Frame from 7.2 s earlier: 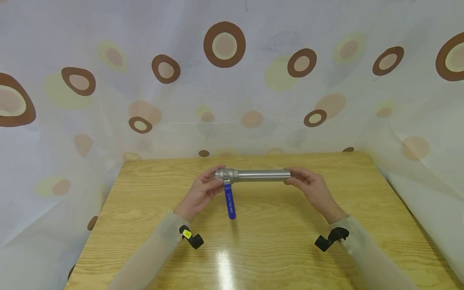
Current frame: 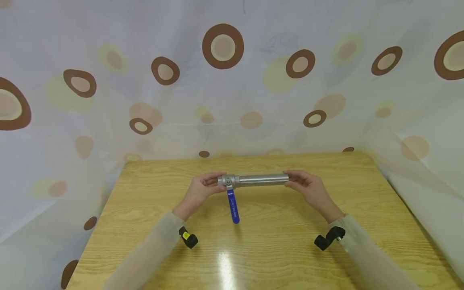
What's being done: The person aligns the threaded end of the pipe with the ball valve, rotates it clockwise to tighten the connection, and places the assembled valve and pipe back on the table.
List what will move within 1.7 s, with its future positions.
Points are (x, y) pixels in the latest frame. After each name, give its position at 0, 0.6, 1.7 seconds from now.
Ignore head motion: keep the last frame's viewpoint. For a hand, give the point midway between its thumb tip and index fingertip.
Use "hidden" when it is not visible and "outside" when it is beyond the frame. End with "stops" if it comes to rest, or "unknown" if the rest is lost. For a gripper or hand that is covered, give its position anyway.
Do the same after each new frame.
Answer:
steel ball valve with blue handle: (229, 182) (228, 184) (227, 192)
silver metal pipe: (264, 180) (261, 185) (258, 196)
left hand: (231, 180) (229, 181) (229, 189)
right hand: (288, 177) (285, 183) (279, 198)

